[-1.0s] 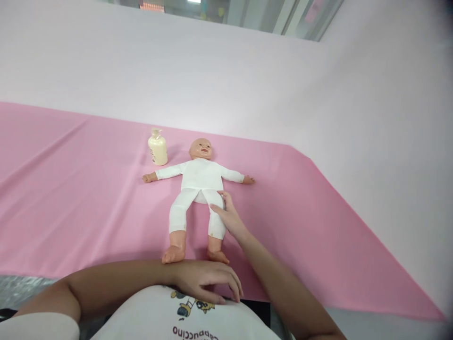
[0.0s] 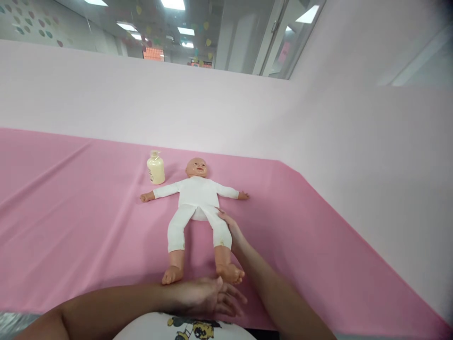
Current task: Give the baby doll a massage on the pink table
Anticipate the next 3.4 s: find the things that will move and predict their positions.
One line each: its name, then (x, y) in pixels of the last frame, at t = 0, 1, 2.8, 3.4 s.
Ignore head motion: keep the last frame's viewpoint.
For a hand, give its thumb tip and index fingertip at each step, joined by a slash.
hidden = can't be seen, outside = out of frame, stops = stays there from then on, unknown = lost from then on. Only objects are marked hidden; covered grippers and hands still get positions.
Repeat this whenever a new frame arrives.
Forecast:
left hand: (222, 274)/(241, 295) (201, 241)/(208, 277) (212, 249)/(216, 260) (231, 285)/(235, 318)
right hand: (219, 213)/(214, 210) (203, 271)/(198, 251) (199, 253)/(203, 253) (224, 267)/(227, 284)

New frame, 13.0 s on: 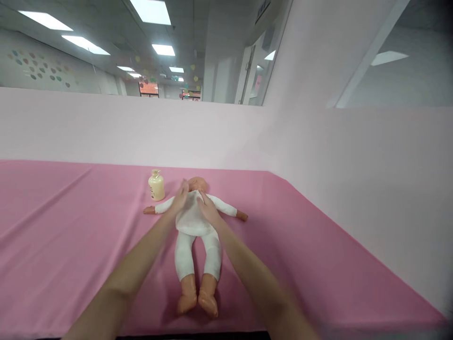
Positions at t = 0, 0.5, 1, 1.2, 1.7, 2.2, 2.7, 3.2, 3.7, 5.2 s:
left hand: (187, 185)/(189, 179) (197, 202)/(196, 185) (203, 199)/(202, 183) (192, 199)/(193, 181) (195, 192)/(197, 177) (198, 191)/(202, 179) (198, 192)/(199, 175) (197, 194)/(199, 177) (203, 210)/(197, 198) (202, 213)/(209, 206)
right hand: (197, 198)/(195, 191) (204, 202)/(198, 188) (193, 195)/(193, 184) (194, 194)/(192, 180) (199, 192)/(200, 179) (200, 192)/(198, 177) (200, 193)/(199, 178) (201, 194)/(196, 181) (192, 205)/(190, 200) (188, 241)/(190, 227)

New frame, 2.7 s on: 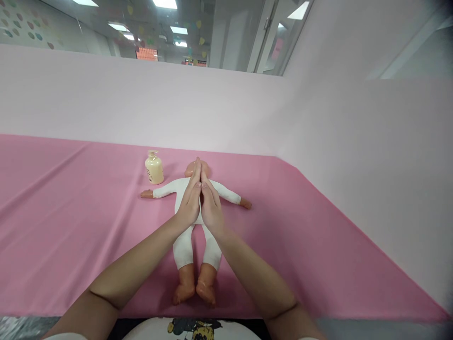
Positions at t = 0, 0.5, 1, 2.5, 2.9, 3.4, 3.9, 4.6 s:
left hand: (200, 180)/(202, 159) (199, 182)/(201, 161) (204, 196)/(198, 183) (203, 199)/(211, 192) (199, 198)/(206, 190) (196, 196)/(199, 199) (197, 198)/(199, 203) (194, 193)/(204, 192)
right hand: (203, 180)/(202, 162) (203, 182)/(199, 166) (193, 192)/(190, 186) (187, 228)/(190, 214) (186, 200)/(191, 209) (200, 190)/(198, 187) (198, 190)/(198, 181) (191, 206)/(191, 210)

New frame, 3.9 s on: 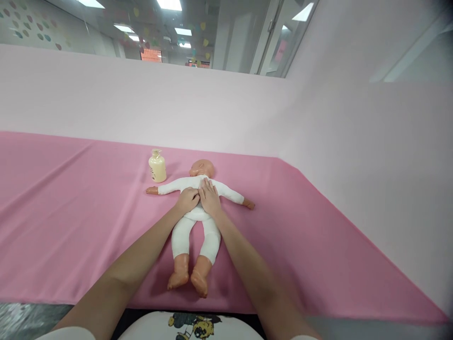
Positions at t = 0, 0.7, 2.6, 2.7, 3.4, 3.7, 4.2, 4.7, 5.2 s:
left hand: (199, 196)/(201, 201) (197, 191)/(206, 190) (210, 195)/(216, 200) (208, 194)/(215, 198) (203, 191)/(210, 194) (202, 191)/(210, 190) (205, 203)/(210, 206) (204, 205)/(207, 209) (196, 190)/(202, 191)
right hand: (200, 188)/(200, 180) (193, 204)/(193, 208) (195, 205)/(191, 199) (196, 205)/(191, 198) (193, 204)/(193, 204) (197, 196)/(195, 199) (206, 188)/(206, 178) (198, 190)/(192, 184) (203, 191)/(203, 184)

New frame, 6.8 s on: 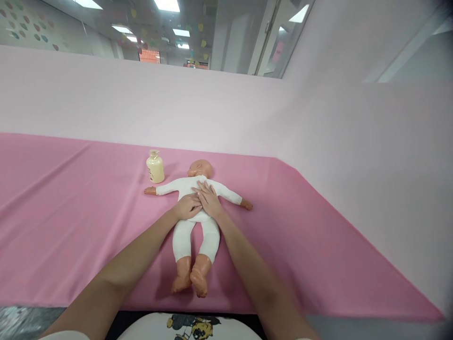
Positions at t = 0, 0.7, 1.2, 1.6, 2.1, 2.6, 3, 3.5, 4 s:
left hand: (203, 207)/(204, 211) (193, 191)/(198, 187) (191, 191)/(192, 178) (197, 194)/(205, 189) (195, 192)/(203, 189) (204, 209)/(205, 213) (201, 199)/(203, 207) (194, 191)/(198, 187) (193, 190)/(195, 183)
right hand: (199, 193)/(192, 187) (204, 192)/(205, 189) (194, 202)/(189, 199) (194, 201)/(192, 206) (199, 192)/(205, 203) (199, 193)/(192, 187) (203, 191)/(201, 182) (201, 193)/(200, 196) (190, 200)/(193, 208)

